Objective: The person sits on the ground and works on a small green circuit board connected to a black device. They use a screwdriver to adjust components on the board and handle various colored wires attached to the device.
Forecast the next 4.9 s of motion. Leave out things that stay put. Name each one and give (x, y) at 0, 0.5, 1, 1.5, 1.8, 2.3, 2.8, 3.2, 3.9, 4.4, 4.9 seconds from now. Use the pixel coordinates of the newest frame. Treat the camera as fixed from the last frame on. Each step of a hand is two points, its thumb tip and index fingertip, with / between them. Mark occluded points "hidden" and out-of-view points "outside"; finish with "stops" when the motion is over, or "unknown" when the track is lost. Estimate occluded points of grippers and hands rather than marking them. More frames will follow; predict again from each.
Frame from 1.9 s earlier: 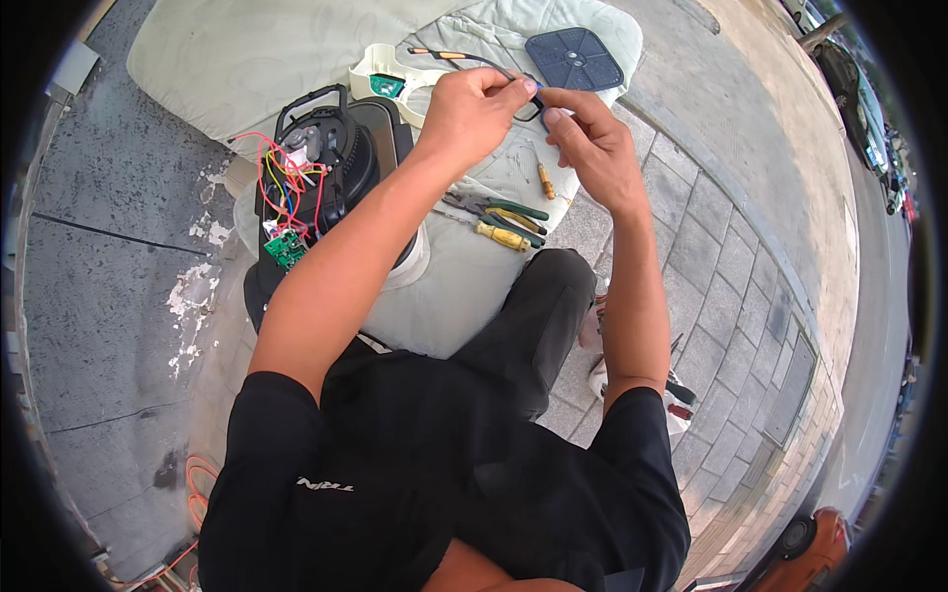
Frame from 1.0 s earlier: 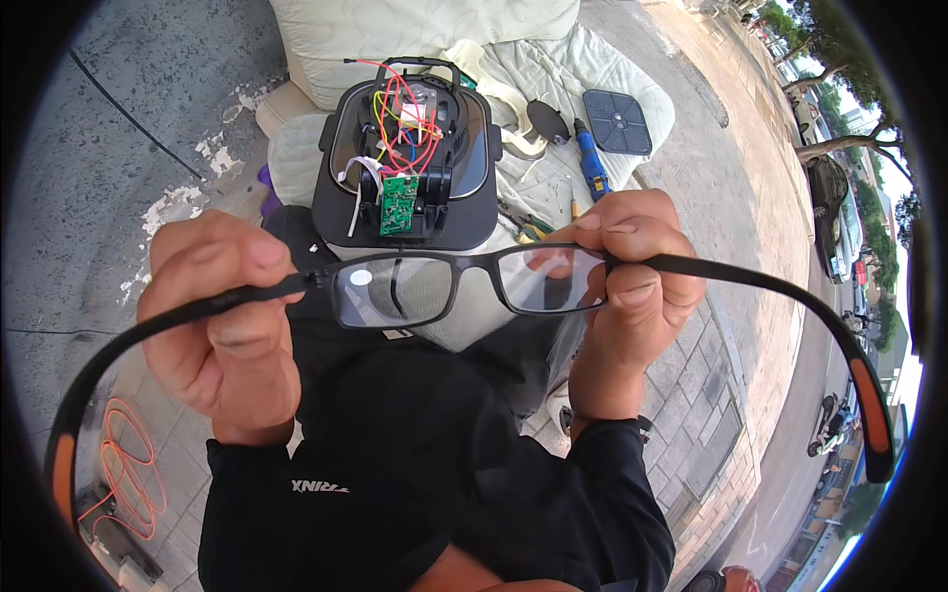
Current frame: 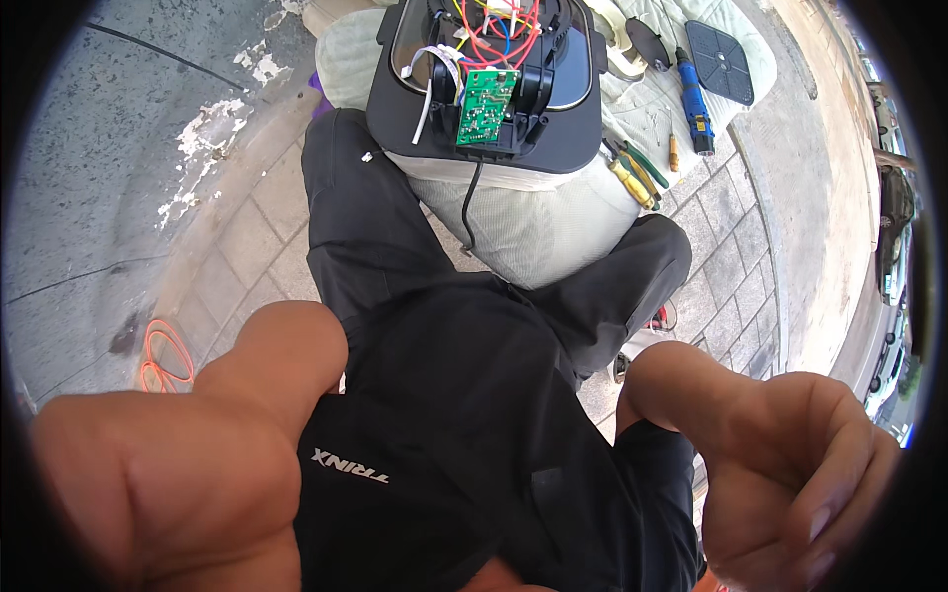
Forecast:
green circuit board: (484, 107) (484, 107) (470, 117) (473, 111) (478, 113) (475, 111) (475, 111) (473, 112) (470, 118) stops
right hand: outside/(793, 588) (790, 411)/(809, 366) (654, 145)/(649, 141) (510, 132)/(506, 135) (510, 130)/(501, 146) (508, 128)/(500, 144) (509, 127)/(501, 145) (507, 132)/(501, 148) (502, 140)/(498, 154) stops

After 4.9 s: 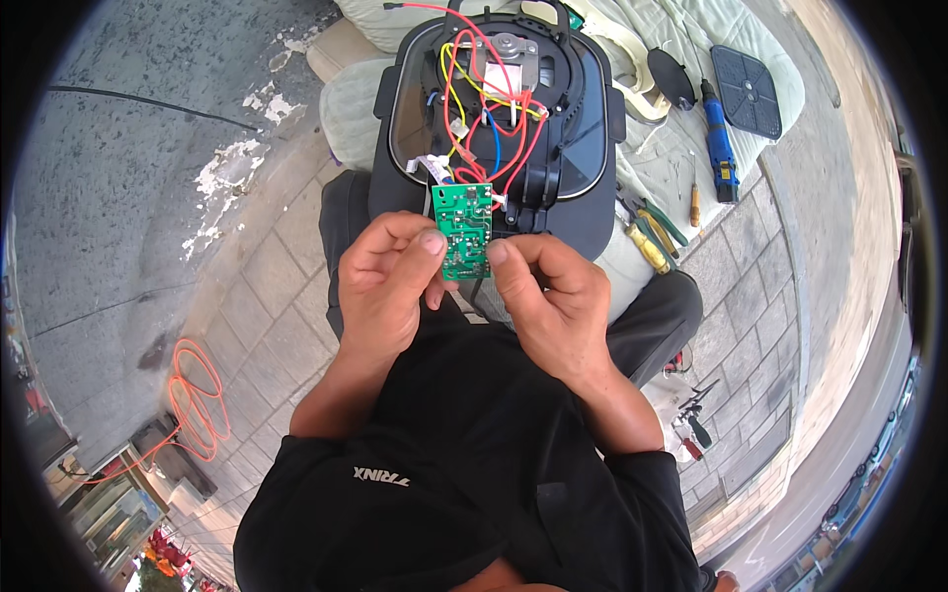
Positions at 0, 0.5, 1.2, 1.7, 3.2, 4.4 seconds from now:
green circuit board: (464, 231) (457, 231) (456, 223) (451, 223) (454, 230) (443, 228)
left hand: (431, 235)/(439, 232) (426, 237)/(434, 234) (414, 231)/(430, 233) (406, 226)/(429, 233) (409, 235)/(426, 232) (399, 230)/(424, 224)

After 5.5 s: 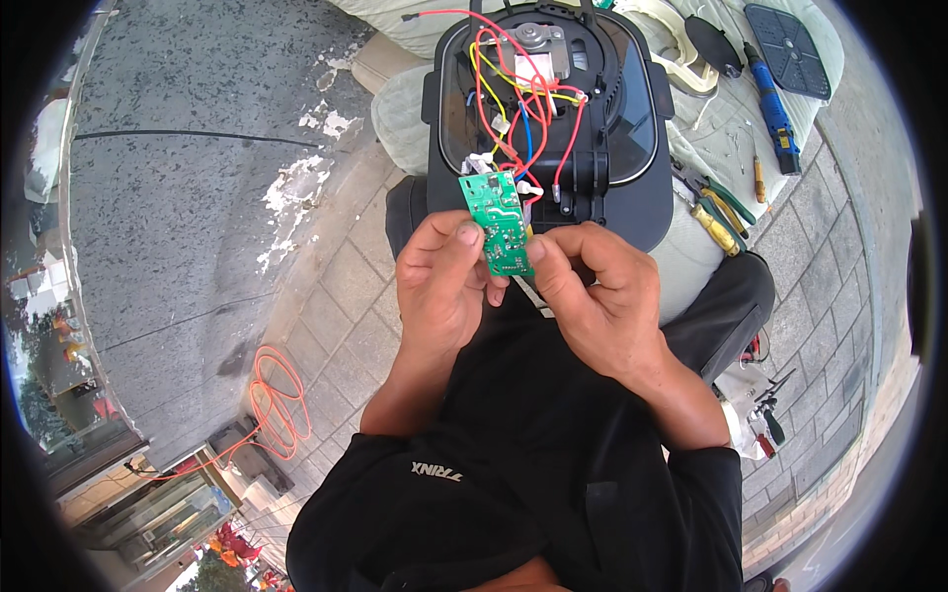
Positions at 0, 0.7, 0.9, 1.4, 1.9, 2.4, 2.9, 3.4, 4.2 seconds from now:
right hand: (539, 253)/(544, 251) (530, 257)/(536, 256) (530, 255)/(537, 256) (535, 254)/(541, 254) (536, 255)/(540, 253) (539, 255)/(544, 253) (541, 249)/(544, 249) (547, 246)/(549, 248) (520, 271)/(528, 257)

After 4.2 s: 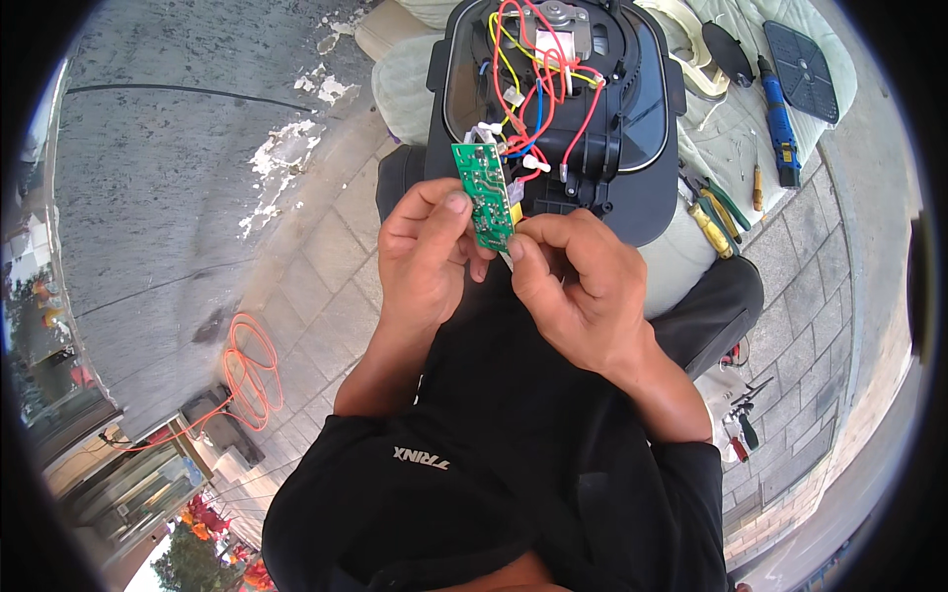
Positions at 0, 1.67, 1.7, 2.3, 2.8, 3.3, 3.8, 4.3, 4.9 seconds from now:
green circuit board: (486, 195) (508, 193) (509, 193) (513, 194) (516, 196) (513, 196) (510, 195) (467, 184) (451, 195)
right hand: (520, 250)/(530, 235) (544, 238)/(551, 230) (544, 239)/(552, 230) (546, 239)/(553, 231) (547, 240)/(556, 230) (544, 241)/(553, 231) (543, 242)/(552, 232) (529, 264)/(528, 238) (773, 191)/(773, 186)

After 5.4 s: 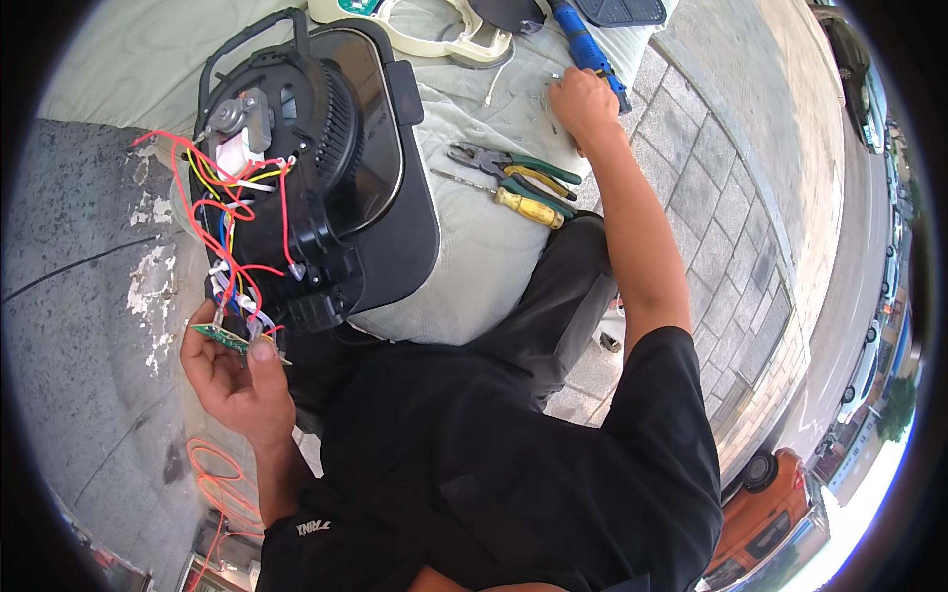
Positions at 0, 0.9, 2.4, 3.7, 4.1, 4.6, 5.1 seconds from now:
green circuit board: (225, 339) (236, 346) (251, 338) stops
small wooden-handled screwdriver: hidden hidden (404, 427) (405, 430) (399, 435) (398, 436) (385, 388)
left hand: (257, 339)/(205, 304) (269, 350)/(213, 312) (304, 405)/(291, 386) (305, 406)/(297, 385) stops
right hand: (561, 85)/(569, 86) (561, 74)/(569, 75) (312, 391)/(332, 397) (316, 390)/(323, 388) (318, 400)/(316, 393) stops

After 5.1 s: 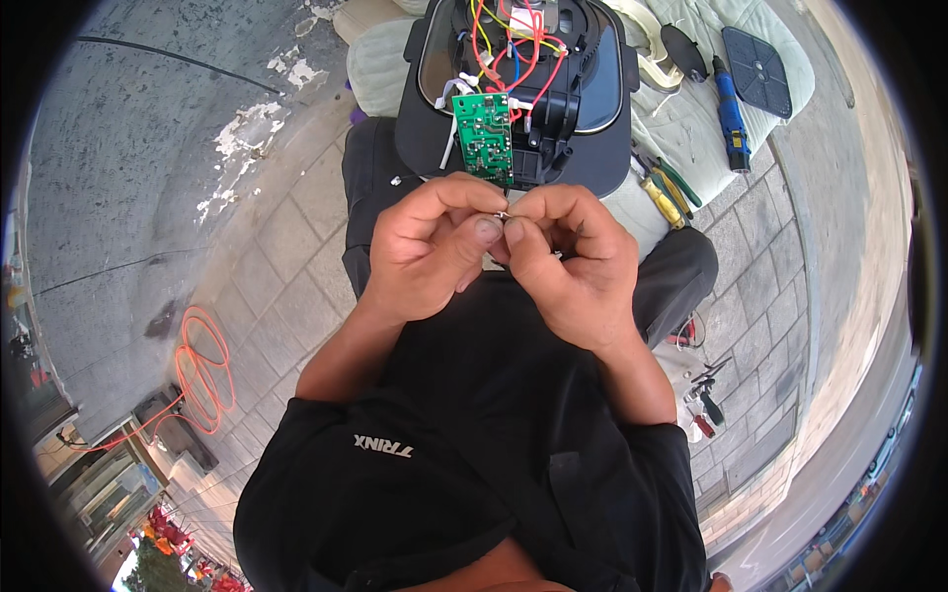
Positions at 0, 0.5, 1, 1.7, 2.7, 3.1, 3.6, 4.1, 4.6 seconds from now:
small wooden-handled screwdriver: (558, 255) (592, 203) (592, 194) (562, 250) (545, 312) (545, 309) (542, 316) (541, 314) (571, 290)
tiny metal wire terminal: (504, 216) (507, 236) (503, 229) (508, 213) (507, 213) (505, 212) (505, 211) (510, 215) (521, 208)
left hand: (487, 228)/(499, 199) (494, 248)/(510, 223) (491, 243)/(508, 217) (491, 228)/(504, 202) (495, 224)/(508, 203) (495, 227)/(506, 206) (496, 230)/(499, 201) (502, 233)/(504, 204) (507, 230)/(492, 194)
right hand: (511, 229)/(518, 219) (523, 241)/(528, 235) (517, 229)/(527, 222) (517, 219)/(522, 213) (526, 208)/(525, 230) (524, 210)/(527, 232) (525, 210)/(522, 228) (526, 209)/(523, 218) (540, 198)/(537, 209)

